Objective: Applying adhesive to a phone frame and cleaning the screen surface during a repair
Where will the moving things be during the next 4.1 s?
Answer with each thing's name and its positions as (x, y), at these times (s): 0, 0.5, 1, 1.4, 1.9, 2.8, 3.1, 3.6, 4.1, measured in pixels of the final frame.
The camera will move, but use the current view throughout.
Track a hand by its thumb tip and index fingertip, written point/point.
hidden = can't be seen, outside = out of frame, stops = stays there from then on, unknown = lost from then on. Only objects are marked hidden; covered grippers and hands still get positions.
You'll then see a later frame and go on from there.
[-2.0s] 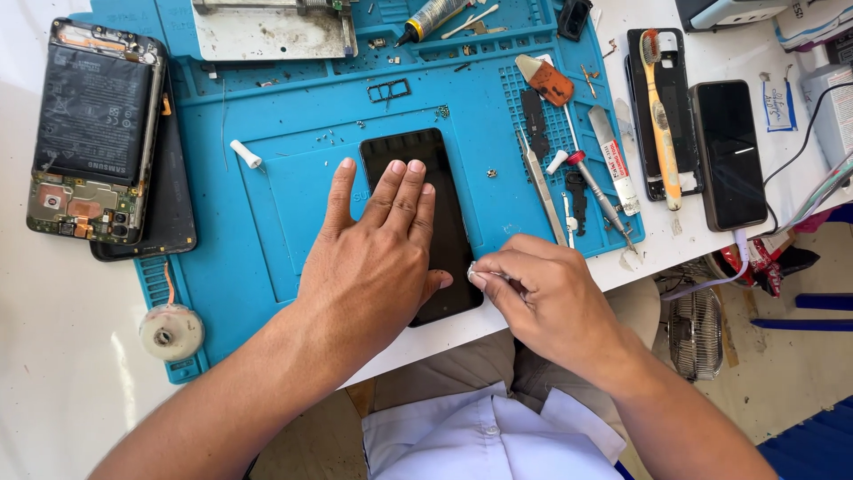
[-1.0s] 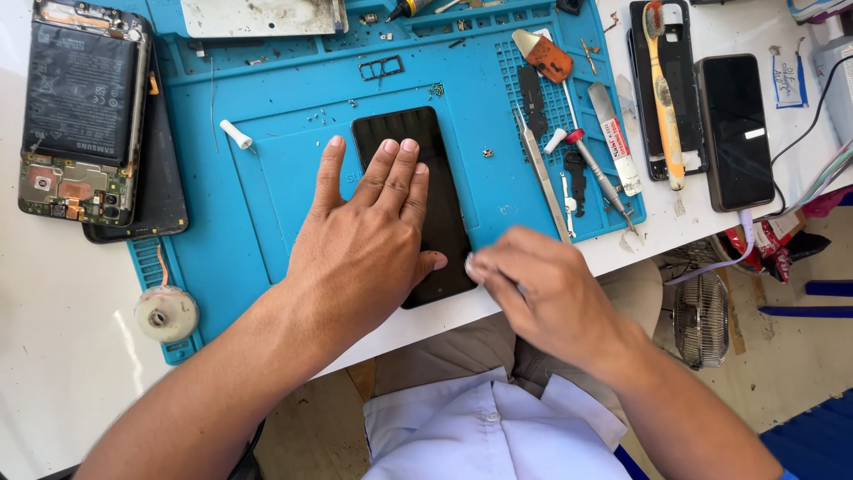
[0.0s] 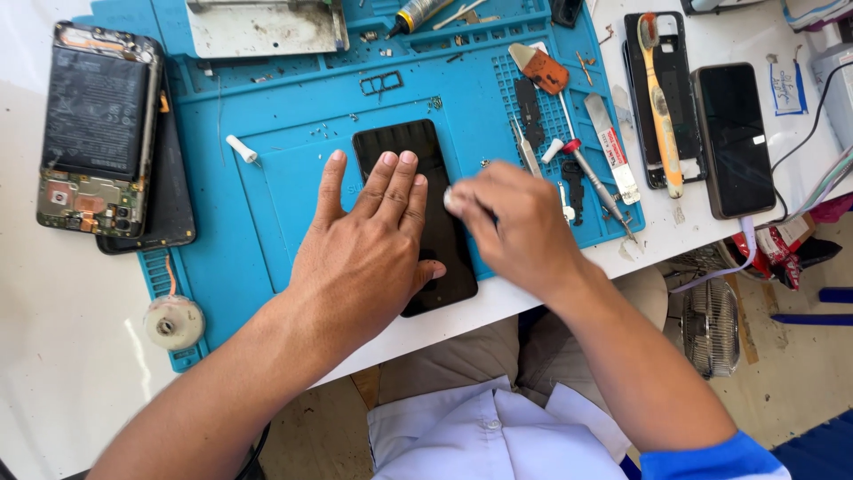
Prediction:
black smartphone: (414, 217) (414, 217) (414, 215) (414, 214) (414, 213) (415, 215) (416, 217) (408, 219) (396, 222)
small crumpled white wipe: (450, 199) (439, 162) (476, 288) (473, 292) (473, 288) (476, 287) (510, 316) (555, 345) (558, 346)
left hand: (441, 266)/(424, 176) (441, 266)/(423, 177) (450, 278)/(425, 175) (449, 278)/(424, 175) (450, 277)/(425, 174) (449, 278)/(425, 175) (420, 269)/(427, 176) (367, 231)/(455, 207) (370, 206)/(427, 193)
right hand: (450, 199)/(452, 201) (437, 161)/(439, 173) (482, 295)/(479, 288) (472, 304)/(472, 297) (479, 300)/(469, 292) (477, 295)/(476, 291) (518, 330)/(515, 319) (564, 356)/(563, 346) (566, 356)/(564, 346)

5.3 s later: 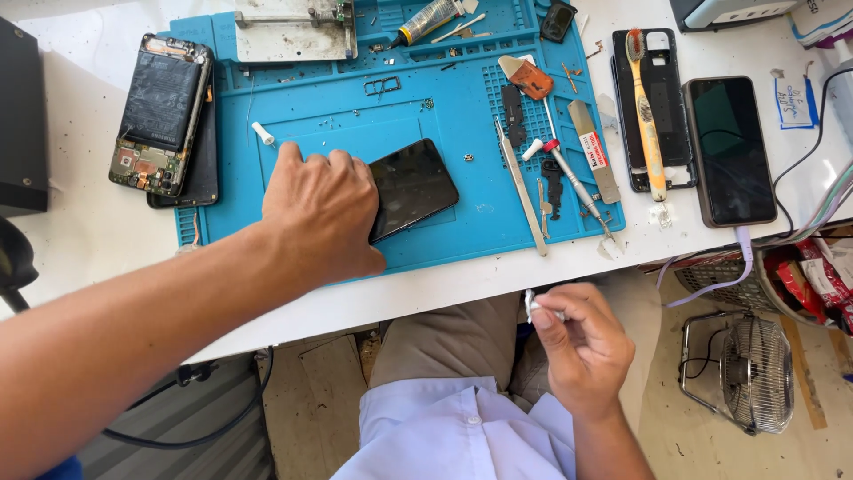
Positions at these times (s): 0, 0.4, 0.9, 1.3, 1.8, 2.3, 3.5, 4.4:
small crumpled white wipe: (532, 305) (475, 197) (445, 181) (432, 202) (403, 228) (434, 161) (398, 213) (447, 175)
left hand: (374, 252)/(341, 203) (372, 229)/(358, 164) (381, 209)/(408, 176) (385, 209)/(422, 161) (382, 209)/(420, 161) (366, 202)/(424, 185) (378, 209)/(427, 185) (377, 207)/(426, 186)
right hand: (540, 313)/(537, 302) (480, 192)/(477, 190) (450, 174)/(441, 176) (433, 208)/(431, 197) (424, 242)/(402, 233) (447, 160)/(439, 154) (414, 218)/(405, 223) (456, 175)/(457, 172)

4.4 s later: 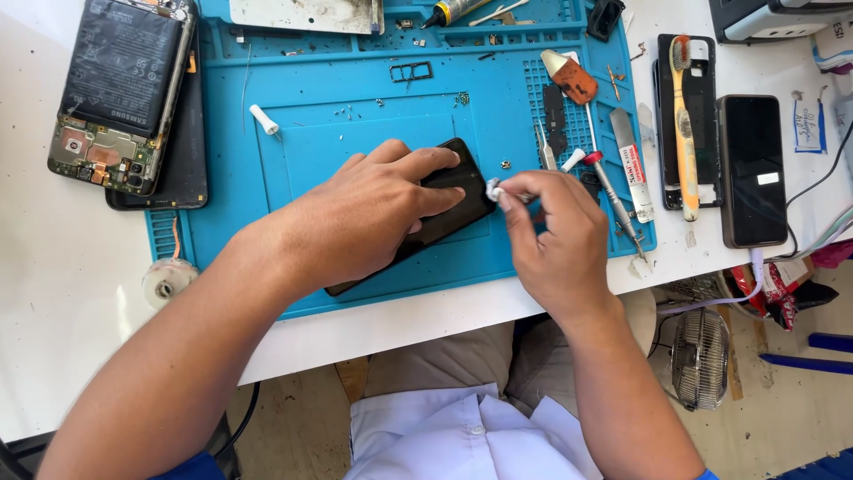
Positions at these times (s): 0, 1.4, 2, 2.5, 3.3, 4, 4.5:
small crumpled white wipe: (494, 191) (478, 207) (420, 273) (521, 240) (514, 189) outside outside
left hand: (405, 220)/(462, 198) (408, 219)/(460, 200) (406, 216)/(458, 197) (405, 215)/(459, 198) (405, 218)/(461, 195) (421, 222)/(462, 195) (423, 225)/(462, 196)
right hand: (507, 192)/(506, 188) (486, 214)/(474, 208) (440, 279)/(430, 272) (537, 251)/(526, 222) (514, 196)/(522, 167) outside outside

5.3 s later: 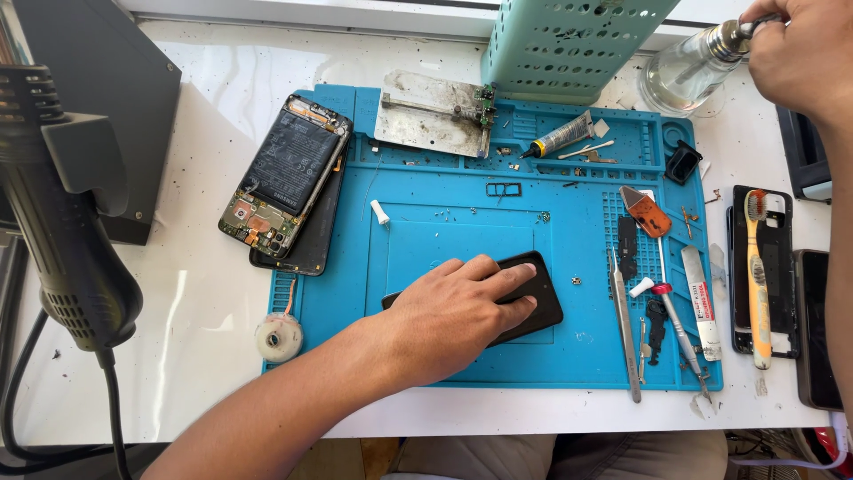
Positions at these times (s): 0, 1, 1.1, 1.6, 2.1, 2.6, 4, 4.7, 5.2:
small crumpled white wipe: (753, 25) (753, 27) (754, 28) (759, 26) (765, 92) (612, 312) (572, 297) (563, 296) (561, 305)
left hand: (495, 322)/(536, 302) (493, 322)/(533, 303) (494, 322)/(535, 303) (492, 322)/(535, 303) (485, 319)/(532, 304) (472, 314)/(533, 302) (480, 317)/(538, 304) (483, 323)/(526, 312) (486, 322)/(529, 311)
right hand: (768, 24)/(743, 24) (759, 36)/(743, 27) (747, 37)/(743, 27) (760, 40)/(753, 28) (789, 125)/(781, 91) (623, 326)/(620, 317) (567, 300)/(563, 280) (568, 297)/(551, 286) (570, 310)/(554, 303)

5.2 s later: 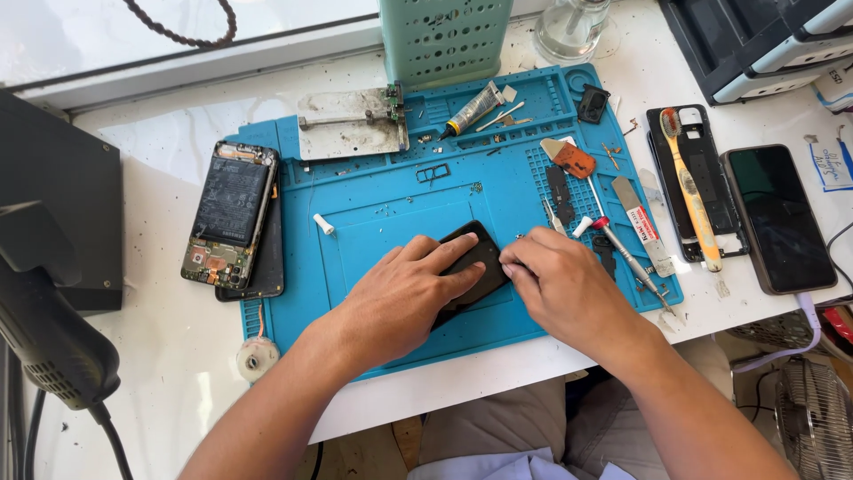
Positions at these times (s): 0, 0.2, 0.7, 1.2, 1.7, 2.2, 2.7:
small crumpled white wipe: (505, 263) (499, 248) (516, 280) (512, 277) (508, 278) (504, 279) (535, 263)
right hand: (513, 265)/(499, 262) (507, 254)/(495, 253) (519, 282)/(508, 275) (518, 279)/(512, 264) (514, 279)/(508, 269) (510, 279)/(507, 271) (537, 262)/(536, 253)

